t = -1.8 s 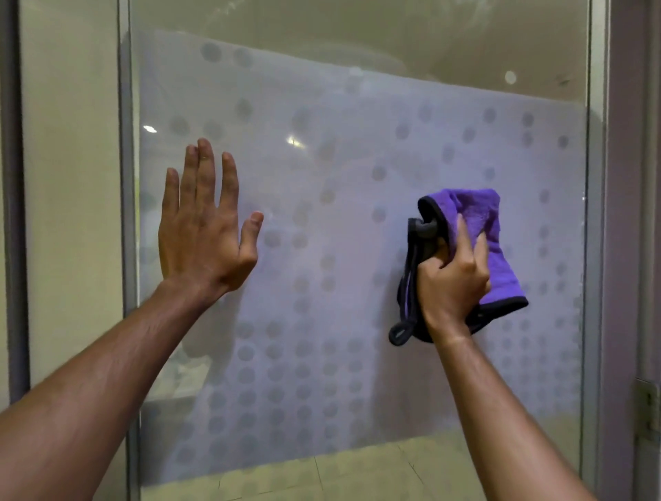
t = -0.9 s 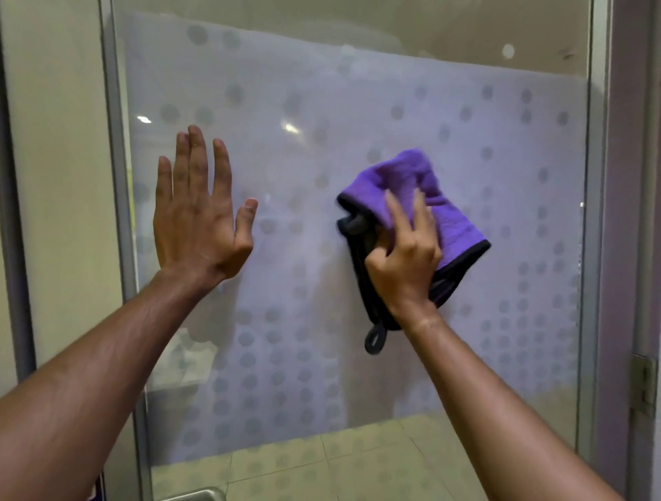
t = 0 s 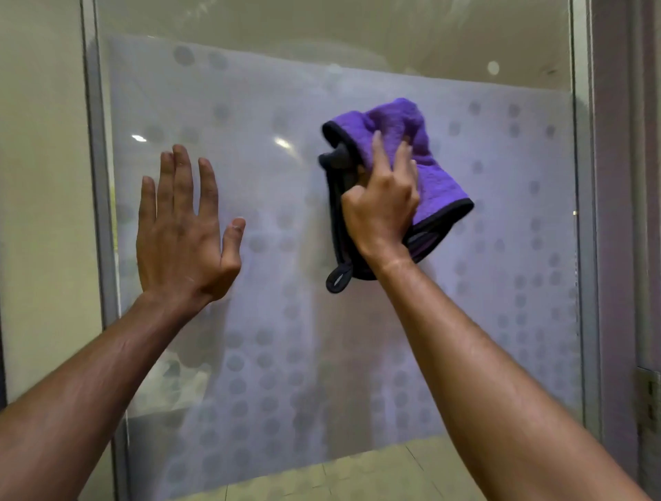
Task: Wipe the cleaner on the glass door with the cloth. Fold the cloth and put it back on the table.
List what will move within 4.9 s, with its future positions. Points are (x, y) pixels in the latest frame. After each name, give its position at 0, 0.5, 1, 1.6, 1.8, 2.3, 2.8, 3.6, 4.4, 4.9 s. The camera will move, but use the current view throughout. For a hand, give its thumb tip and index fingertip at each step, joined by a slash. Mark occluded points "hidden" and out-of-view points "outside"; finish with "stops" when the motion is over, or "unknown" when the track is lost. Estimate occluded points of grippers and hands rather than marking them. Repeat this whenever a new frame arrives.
purple cloth with black trim: (393, 186) (363, 195) (474, 206) (354, 257) (340, 244) (387, 288) (391, 274) (370, 288) (315, 347) (267, 387)
left hand: (237, 216)/(196, 154) (235, 218)/(197, 153) (237, 217)/(197, 153) (227, 224)/(196, 163) (217, 229)/(192, 172) (216, 229)/(191, 173) (217, 231)/(191, 176) (336, 241)/(309, 239) (279, 269)/(289, 259) (225, 313)/(236, 298)
right hand: (366, 190)/(380, 139) (350, 207)/(350, 156) (452, 200)/(477, 157) (334, 264)/(317, 232) (314, 252)/(311, 209) (380, 290)/(368, 251) (376, 288)/(365, 238) (354, 300)/(355, 236) (365, 311)/(371, 267) (332, 321)/(330, 297)

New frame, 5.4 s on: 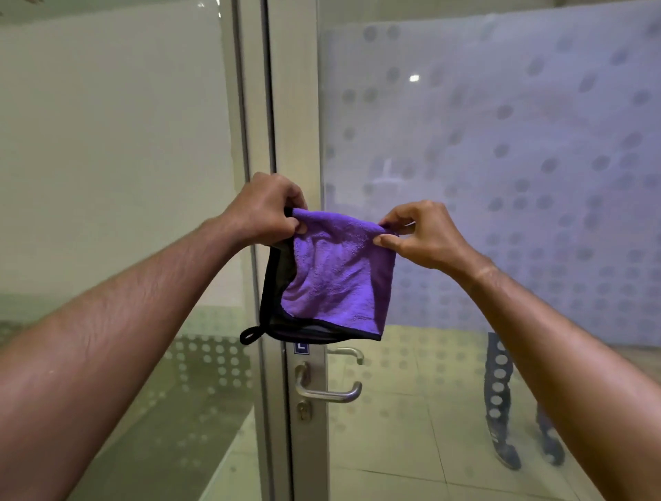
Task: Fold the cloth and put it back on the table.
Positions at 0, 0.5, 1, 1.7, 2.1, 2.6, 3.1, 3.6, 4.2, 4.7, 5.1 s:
purple cloth with black trim: (330, 276) (222, 329) (72, 413) hidden hidden hidden hidden hidden hidden hidden hidden
left hand: (297, 227)/(305, 218) (175, 291)/(168, 271) outside unknown
right hand: (379, 238)/(378, 229) (268, 278)/(271, 266) (147, 323)/(151, 308) unknown

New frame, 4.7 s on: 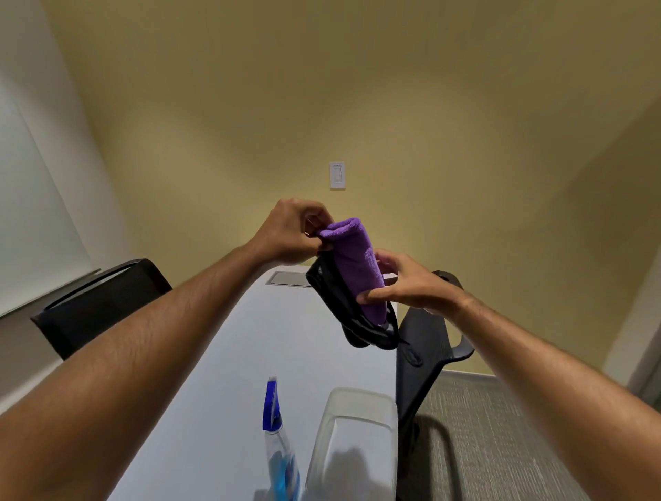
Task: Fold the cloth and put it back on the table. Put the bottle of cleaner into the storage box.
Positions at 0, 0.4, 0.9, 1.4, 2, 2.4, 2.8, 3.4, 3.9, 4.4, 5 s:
purple cloth with black trim: (353, 283) (343, 275) (342, 297) (352, 333) (352, 363) (361, 380) (362, 396) (360, 415) stops
left hand: (321, 245)/(333, 235) (305, 245)/(309, 234) (305, 289)/(302, 266) (315, 322)/(311, 314) (316, 350)/(309, 340) (332, 361)/(325, 355) (340, 373)/(332, 369) (338, 400)/(337, 392) (337, 402)/(337, 393) (360, 412)/(345, 360) (353, 438)/(341, 369)
right hand: (359, 299)/(353, 266) (367, 310)/(361, 291) (377, 308)/(378, 299) (375, 330)/(387, 322) (378, 357)/(387, 351) (387, 367)/(393, 370) (386, 386)/(391, 387) (385, 400)/(386, 399) (380, 399)/(383, 401) (362, 401)/(386, 369) (349, 426)/(385, 381)

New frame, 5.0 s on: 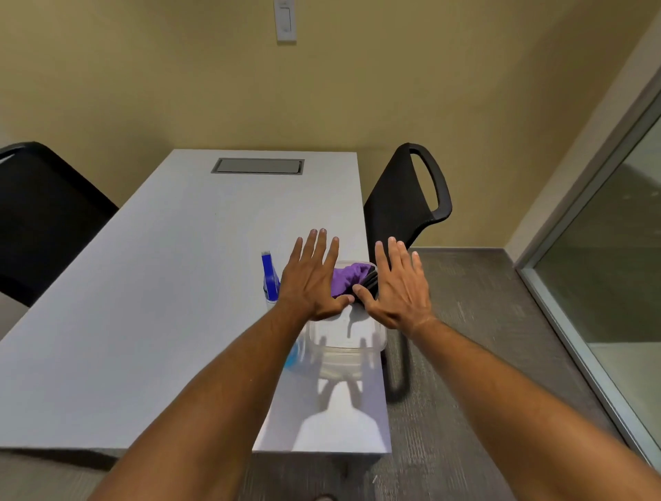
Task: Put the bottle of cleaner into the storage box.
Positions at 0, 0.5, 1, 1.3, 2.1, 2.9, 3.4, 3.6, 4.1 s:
spray bottle of blue cleaner: (281, 312) (281, 312) (281, 312) (281, 312) (280, 315) (298, 270) (344, 276) (345, 289) (344, 305)
left hand: (357, 293)/(336, 236) (342, 374)/(317, 293) (261, 382)/(233, 311) (255, 350)/(243, 296) (262, 320)/(269, 306) (288, 275)/(289, 256) (339, 287)/(335, 268) (338, 301)/(336, 283) (337, 315)/(335, 301)
right hand: (353, 284)/(382, 243) (352, 358)/(384, 296) (298, 374)/(333, 312) (272, 346)/(303, 310) (266, 334)/(289, 321) (301, 290)/(310, 266) (353, 295)/(353, 274) (356, 307)/(353, 287) (355, 321)/(352, 300)

